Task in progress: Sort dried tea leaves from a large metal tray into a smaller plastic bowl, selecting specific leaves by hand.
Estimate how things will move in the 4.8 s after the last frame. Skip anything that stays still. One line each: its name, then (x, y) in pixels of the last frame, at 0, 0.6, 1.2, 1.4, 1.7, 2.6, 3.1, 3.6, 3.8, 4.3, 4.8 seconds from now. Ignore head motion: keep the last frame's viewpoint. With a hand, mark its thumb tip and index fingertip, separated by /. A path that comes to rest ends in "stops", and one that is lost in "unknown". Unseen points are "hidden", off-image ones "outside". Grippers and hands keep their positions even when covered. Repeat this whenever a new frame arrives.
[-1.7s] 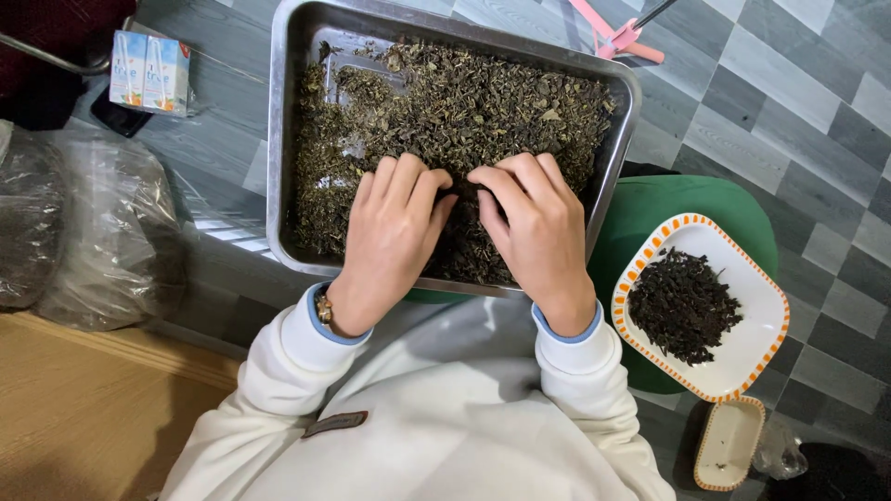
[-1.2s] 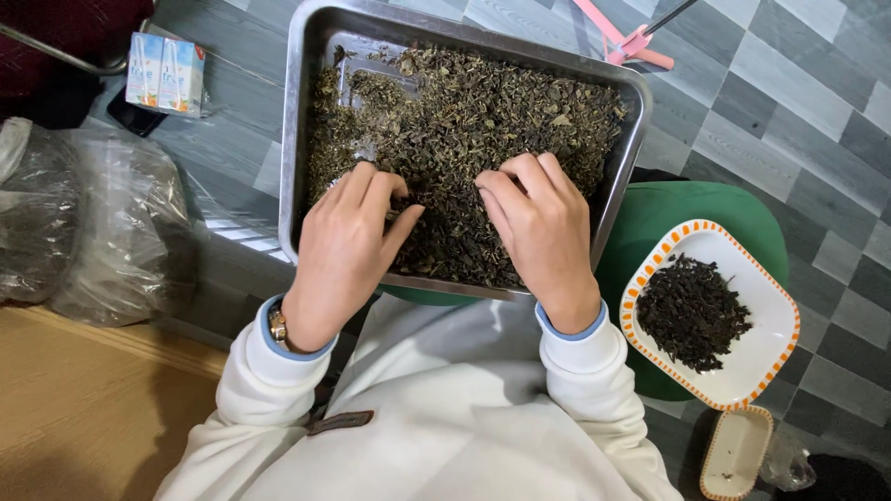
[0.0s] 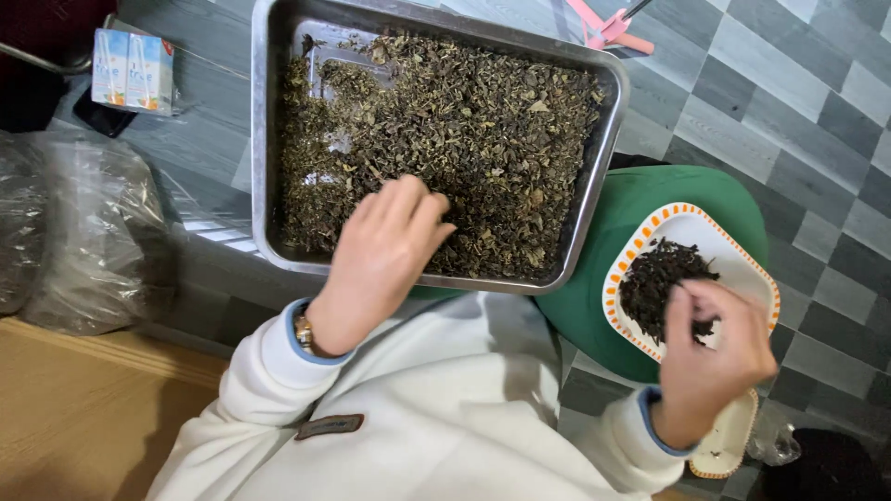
left hand: (446, 221)/(436, 207) (464, 220)/(465, 210) (471, 215)/(477, 216) (467, 219)/(478, 217) (475, 229)/(480, 223) (456, 252)/(434, 245) (377, 252)/(352, 198) (393, 243)/(384, 182) (393, 241)/(391, 178) (407, 246)/(429, 187) (468, 254)/(491, 224)
right hand: (680, 292)/(690, 286) (691, 323)/(705, 319) (529, 235)/(521, 243) (507, 231)/(506, 232) (481, 231)/(483, 227) (747, 340)/(756, 328) (597, 182)/(600, 154) (553, 154)/(550, 126) (527, 134)/(523, 121) (526, 131)/(530, 122) (555, 166)/(558, 160)

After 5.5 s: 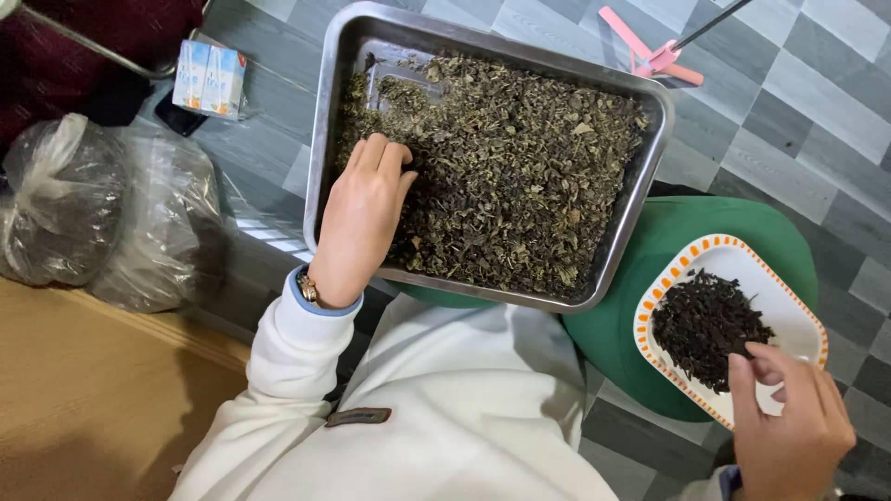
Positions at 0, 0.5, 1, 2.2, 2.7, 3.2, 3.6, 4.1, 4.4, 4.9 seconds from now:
left hand: (409, 178)/(407, 162) (412, 177)/(412, 167) (463, 210)/(465, 184) (468, 210)/(470, 199) (471, 208)/(464, 199) (468, 189)/(471, 178) (472, 193)/(479, 183) (459, 202)/(470, 194) (482, 224)/(494, 212) (496, 230)/(499, 222)
right hand: (743, 364)/(758, 354) (647, 335)/(663, 328) (574, 327)/(586, 313) (571, 321)/(576, 307) (553, 305)/(557, 290) (510, 244)/(514, 240) (501, 211)/(504, 204) (484, 217)/(493, 210) (492, 214)/(494, 214) (489, 222)/(495, 230)

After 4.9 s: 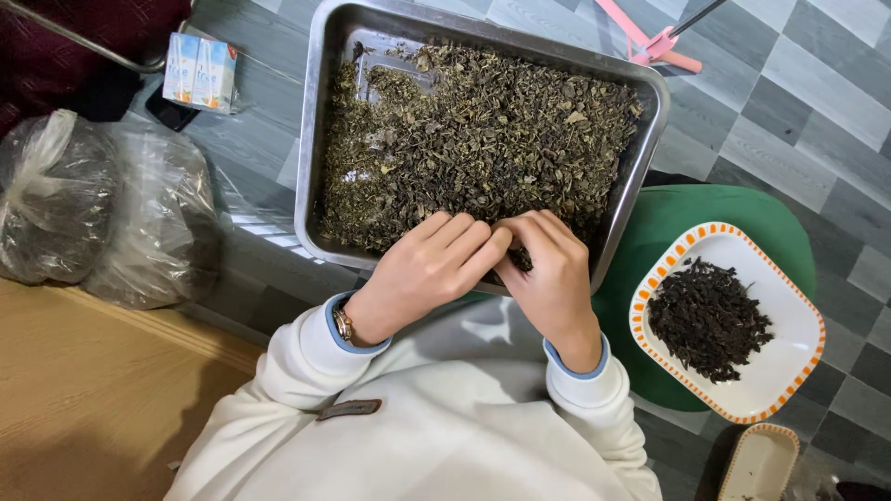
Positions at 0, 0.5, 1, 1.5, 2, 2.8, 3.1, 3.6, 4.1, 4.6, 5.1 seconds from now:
left hand: (496, 236)/(498, 227) (485, 233)/(480, 227) (433, 212)/(423, 191) (428, 211)/(431, 193) (429, 209)/(431, 196) (444, 206)/(448, 206) (457, 218)/(462, 215) (463, 225)/(467, 192) (479, 189)/(492, 183) (531, 202)/(560, 183) (530, 201)/(541, 202)
right hand: (489, 226)/(494, 235) (535, 248)/(535, 254) (750, 323)/(753, 329) (683, 301)/(690, 302) (663, 294)/(674, 292) (528, 258)/(531, 250) (470, 222)/(471, 211) (679, 316)/(691, 311) (702, 335)/(715, 337) (696, 330)/(709, 331) (688, 331)/(705, 328)

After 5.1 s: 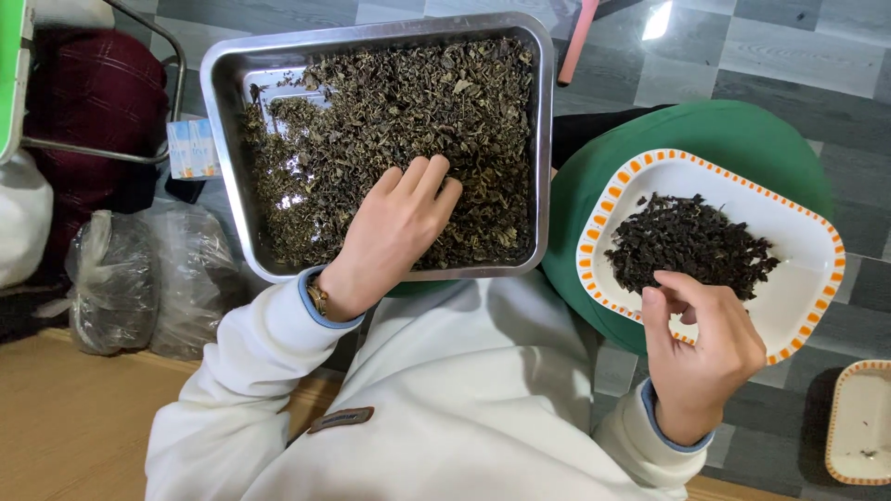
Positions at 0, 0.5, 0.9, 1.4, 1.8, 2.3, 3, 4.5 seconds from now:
handful of dried tea leaves: hidden hidden hidden hidden hidden hidden (377, 211) (342, 202)
left hand: (430, 195)/(438, 193) (418, 212)/(431, 208) (408, 220)/(406, 203) (434, 277)/(433, 230) (400, 243)/(383, 239) (378, 255)/(330, 203) (376, 248)/(335, 176) (352, 224)/(327, 161)
right hand: (652, 286)/(663, 279) (529, 265)/(529, 262) (439, 224)/(438, 217) (433, 234)/(442, 243) (644, 242)/(644, 224) (457, 257)/(466, 207) (414, 233)/(397, 183) (402, 208)/(391, 183)

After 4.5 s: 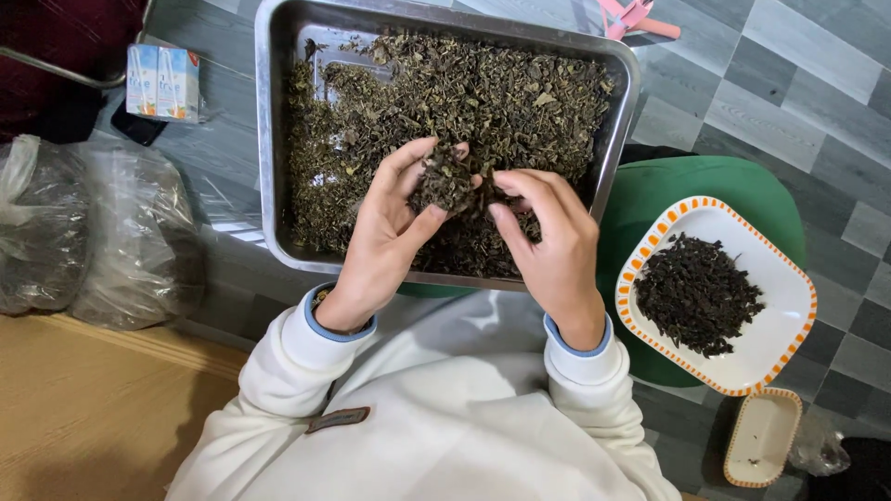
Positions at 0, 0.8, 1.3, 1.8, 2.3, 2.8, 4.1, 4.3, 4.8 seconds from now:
handful of dried tea leaves: (444, 181) (443, 211) hidden hidden hidden hidden hidden hidden hidden
left hand: (451, 206)/(437, 134) (416, 194)/(442, 125) (413, 204)/(441, 127) (421, 209)/(425, 125) (449, 208)/(438, 207) (490, 226)/(510, 179) (448, 207)/(468, 206) (442, 202)/(466, 197) (424, 188)/(425, 190)
right hand: (499, 199)/(498, 172) (470, 208)/(472, 201) (438, 218)/(443, 215) (451, 216)/(452, 216) (699, 293)/(711, 294) (604, 266)/(618, 258) (521, 182)/(524, 178) (522, 188)/(526, 184) (530, 191)/(530, 190)

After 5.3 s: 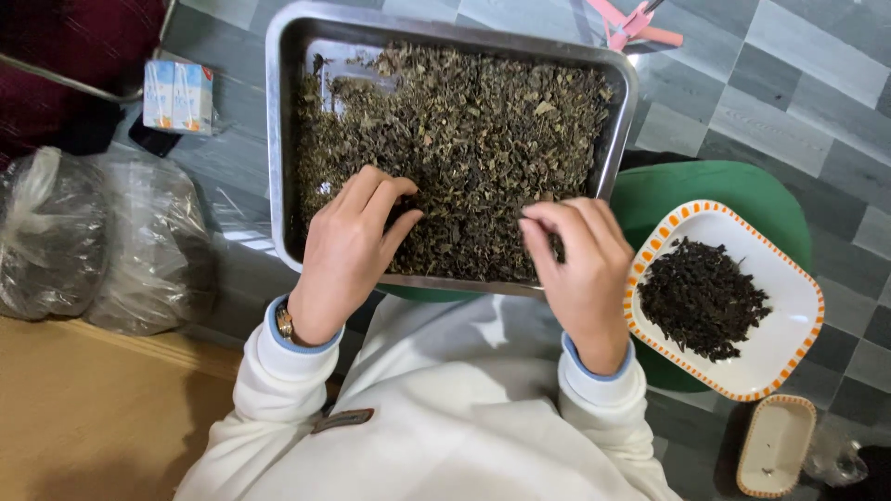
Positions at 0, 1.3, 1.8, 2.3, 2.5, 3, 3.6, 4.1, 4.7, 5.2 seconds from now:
left hand: (418, 206)/(412, 192) (435, 215)/(435, 207) (467, 239)/(467, 227) (468, 231)/(466, 230) (469, 232)/(468, 228) (473, 235)/(472, 228) (474, 233)/(477, 228) (481, 241)/(481, 237) (470, 231)/(481, 201) (473, 227)/(474, 213)
right hand: (528, 213)/(525, 211) (484, 230)/(488, 231) (485, 229)/(486, 231) (482, 232)/(483, 231) (485, 232)/(483, 234) (488, 232)/(485, 233) (491, 232)/(488, 231) (507, 239)/(503, 243) (605, 265)/(622, 250) (514, 192)/(525, 178)

